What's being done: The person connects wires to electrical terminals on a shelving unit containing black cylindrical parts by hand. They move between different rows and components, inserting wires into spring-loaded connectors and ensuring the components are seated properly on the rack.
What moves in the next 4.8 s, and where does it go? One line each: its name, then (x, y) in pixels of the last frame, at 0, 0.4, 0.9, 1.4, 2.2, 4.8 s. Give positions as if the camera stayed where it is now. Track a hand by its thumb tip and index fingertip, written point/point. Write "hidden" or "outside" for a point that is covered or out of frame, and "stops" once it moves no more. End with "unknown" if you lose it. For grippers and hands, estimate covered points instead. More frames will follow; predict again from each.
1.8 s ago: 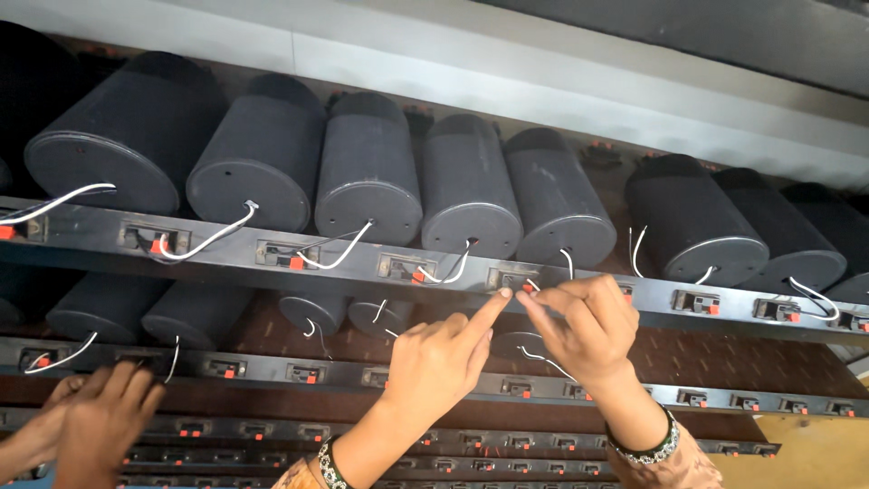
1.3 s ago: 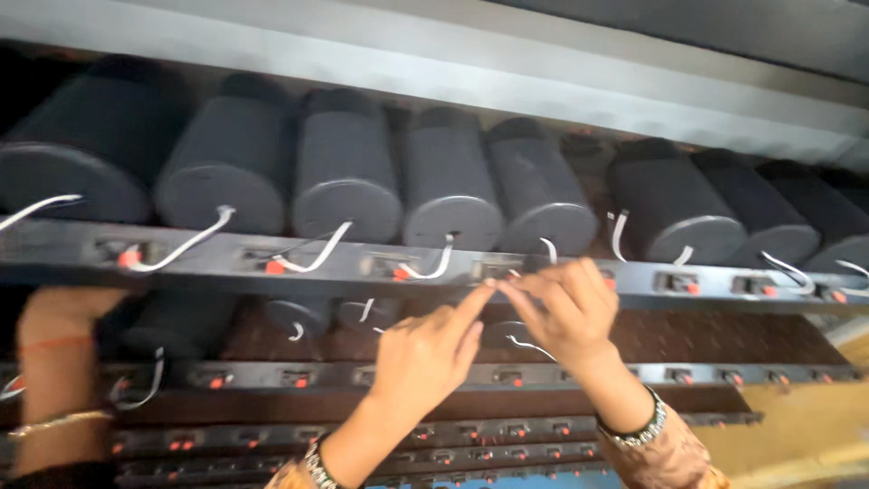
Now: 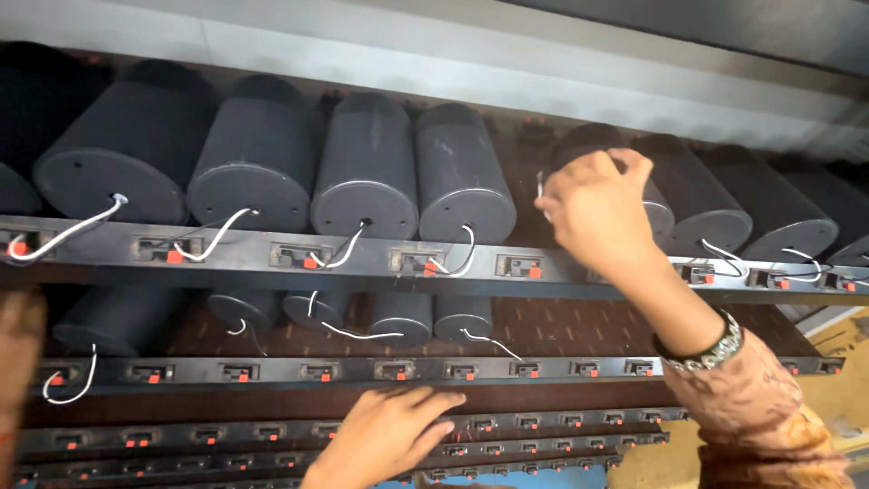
large black cylinder: (611, 183) (586, 181) stops
white and black lead wires: (543, 197) (582, 273) (558, 264) (557, 268) (559, 262) (338, 289)
left hand: (451, 430)/(458, 400) (478, 413)/(485, 385) (507, 329)/(512, 271) (500, 323)/(516, 272) (508, 327)/(510, 265) (446, 482)/(453, 432)
right hand: (545, 206)/(556, 200) (591, 267)/(596, 268) (543, 265)/(557, 266) (542, 268)/(558, 270) (532, 260)/(544, 257) unknown

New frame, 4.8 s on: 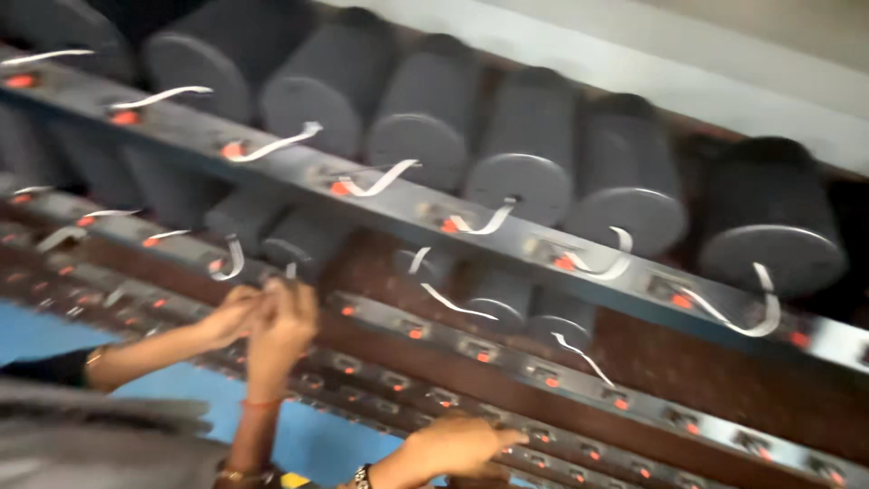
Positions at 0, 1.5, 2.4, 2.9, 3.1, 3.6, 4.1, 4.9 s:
large black cylinder: (771, 220) (566, 124) (613, 157) stops
small black cylinder: (561, 321) (561, 321) (561, 321) (491, 299) (517, 304) (520, 296) (519, 311) (502, 298)
thin white lead wire: (585, 359) (585, 359) (474, 330) (501, 344) (501, 351) (511, 357) (533, 382) (525, 347)
left hand: (504, 483)/(523, 440) (539, 186)/(559, 157) (388, 484)/(380, 429) (423, 458)/(421, 415) (439, 394)/(440, 366) (430, 399)/(433, 380) (457, 431)/(456, 412) (510, 392)/(525, 402)

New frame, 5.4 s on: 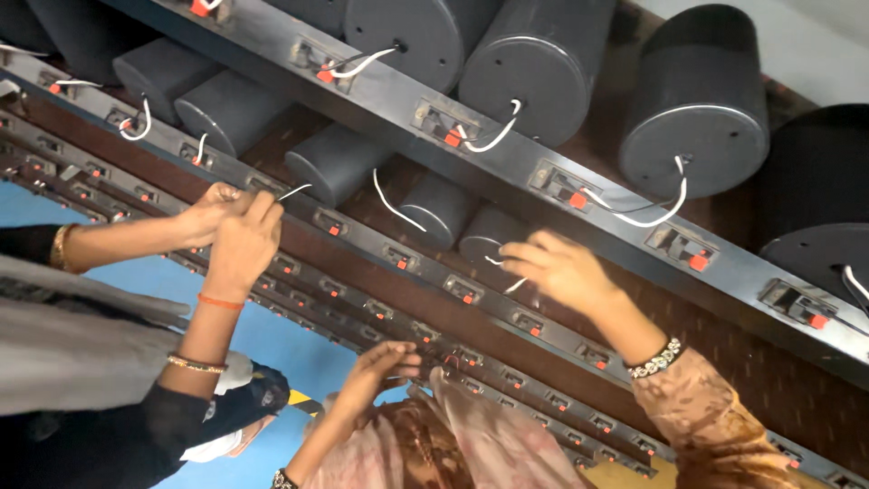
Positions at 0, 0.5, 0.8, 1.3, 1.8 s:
small black cylinder: (493, 239) (497, 229) (516, 230) (540, 259) (540, 259)
thin white lead wire: (512, 278) (513, 273) (505, 272) (504, 289) (522, 321)
left hand: (400, 349)/(413, 348) (418, 340)/(428, 337) (448, 322)/(455, 309) (482, 297)/(486, 286) (479, 357)/(481, 325)
right hand: (531, 277)/(505, 268) (526, 268)/(509, 249) (510, 282)/(497, 259) (505, 298)/(502, 290) (507, 327)/(516, 331)

